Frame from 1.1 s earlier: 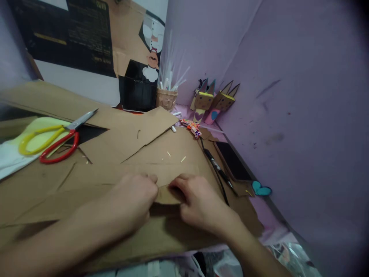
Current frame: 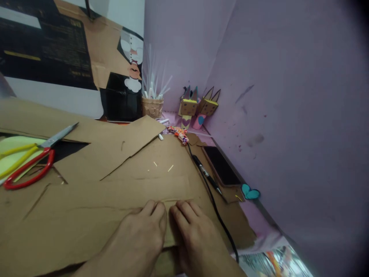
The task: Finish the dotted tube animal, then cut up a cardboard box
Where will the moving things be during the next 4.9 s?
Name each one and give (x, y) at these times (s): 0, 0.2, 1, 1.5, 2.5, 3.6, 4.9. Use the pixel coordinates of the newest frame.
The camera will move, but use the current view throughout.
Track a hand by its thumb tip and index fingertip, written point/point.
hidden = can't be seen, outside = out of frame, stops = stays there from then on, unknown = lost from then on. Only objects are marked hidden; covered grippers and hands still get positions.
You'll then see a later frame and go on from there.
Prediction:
long creased brown cardboard strip: (98, 223) (97, 223) (104, 206) (106, 197) (87, 213) (89, 230) (104, 231)
left hand: (150, 241)/(165, 218) (149, 234)/(161, 223) (162, 208)/(162, 209) (155, 189)/(148, 185) (133, 219)/(151, 199) (138, 245)/(153, 237) (120, 218)/(133, 191)
right hand: (183, 242)/(167, 218) (186, 234)/(170, 215) (184, 199)/(184, 186) (179, 186)/(184, 174) (190, 248)/(179, 180) (175, 228)/(170, 226) (151, 192)/(163, 200)

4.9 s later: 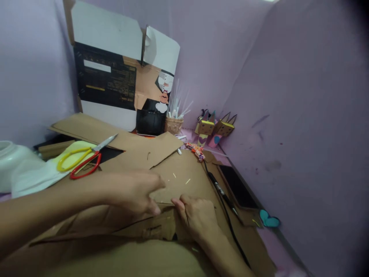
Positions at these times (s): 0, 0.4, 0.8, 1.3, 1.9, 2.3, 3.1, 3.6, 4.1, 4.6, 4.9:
long creased brown cardboard strip: (138, 223) (137, 228) (133, 229) (129, 229) (122, 240) (128, 230) (126, 228) (131, 229) (131, 223) (130, 228) (135, 225)
right hand: (174, 199)/(181, 209) (173, 197)/(181, 209) (175, 196)/(182, 210) (186, 201)/(192, 215) (184, 207)/(188, 220) (172, 201)/(173, 203) (135, 227)/(138, 227) (134, 229)/(137, 227) (135, 228)/(139, 229) (140, 229)/(140, 228) (142, 229)/(140, 230)

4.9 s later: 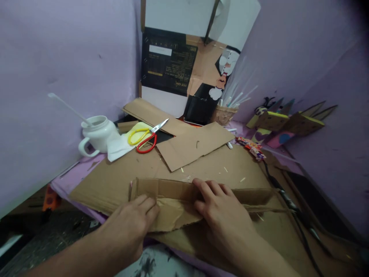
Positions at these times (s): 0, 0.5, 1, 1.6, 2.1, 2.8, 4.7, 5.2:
long creased brown cardboard strip: (193, 204) (194, 200) (188, 206) (199, 195) (201, 190) (208, 157) hidden (219, 163)
left hand: (139, 231)/(160, 215) (149, 219)/(167, 196) (154, 211)/(156, 204) (166, 189)/(169, 195) (199, 175)/(189, 183) (200, 146)/(196, 161) unknown
right hand: (201, 209)/(197, 210) (203, 211)/(197, 209) (200, 208)/(193, 194) (205, 197)/(210, 194) (203, 182)/(213, 186) (239, 161)/(227, 154) unknown

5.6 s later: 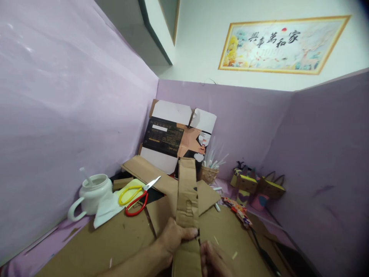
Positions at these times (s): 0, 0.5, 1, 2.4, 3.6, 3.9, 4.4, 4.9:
long creased brown cardboard strip: (188, 217) (188, 218) (188, 216) (185, 221) (210, 237) (215, 235) (217, 235) (242, 227)
left hand: (199, 234)/(200, 230) (202, 237)/(202, 232) (203, 237)/(199, 233) (198, 244)/(197, 231) outside/(219, 264) outside/(223, 270) outside/(217, 269) (194, 224)/(192, 217)

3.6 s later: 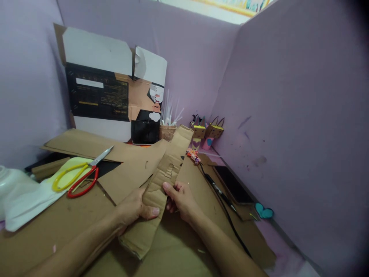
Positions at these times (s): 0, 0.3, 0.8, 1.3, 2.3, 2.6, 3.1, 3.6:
long creased brown cardboard strip: (160, 185) (164, 181) (165, 181) (187, 166) (208, 170) (204, 167) (208, 169) (206, 166)
left hand: (163, 213)/(168, 200) (159, 215)/(170, 204) (150, 222)/(165, 205) (143, 180)/(145, 175) (152, 181)/(151, 172) (155, 185)/(156, 190) (148, 185)/(145, 186) unknown
right hand: (162, 184)/(165, 196) (156, 196)/(159, 213) (153, 204)/(161, 224) (162, 185)/(168, 203) (172, 174)/(170, 186) (168, 176)/(166, 194) (169, 177)/(167, 195) (171, 176)/(170, 192)

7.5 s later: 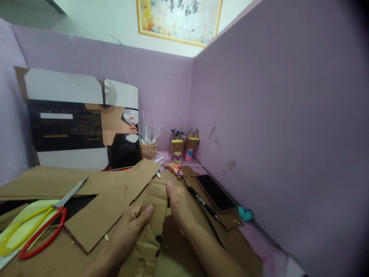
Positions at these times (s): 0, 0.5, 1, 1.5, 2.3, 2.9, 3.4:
long creased brown cardboard strip: (144, 250) (134, 259) (133, 258) (128, 250) (130, 243) (121, 237) (144, 211)
left hand: (156, 206)/(163, 210) (151, 202)/(156, 207) (147, 196)/(149, 207) (139, 192)/(142, 202) (139, 190)/(140, 198) (121, 184)/(125, 193) (135, 198)/(141, 204)
right hand: (167, 181)/(165, 199) (157, 187)/(161, 206) (148, 194)/(153, 216) (139, 205)/(144, 224) (144, 197)/(146, 216) (128, 220)/(133, 241) (153, 194)/(152, 206)

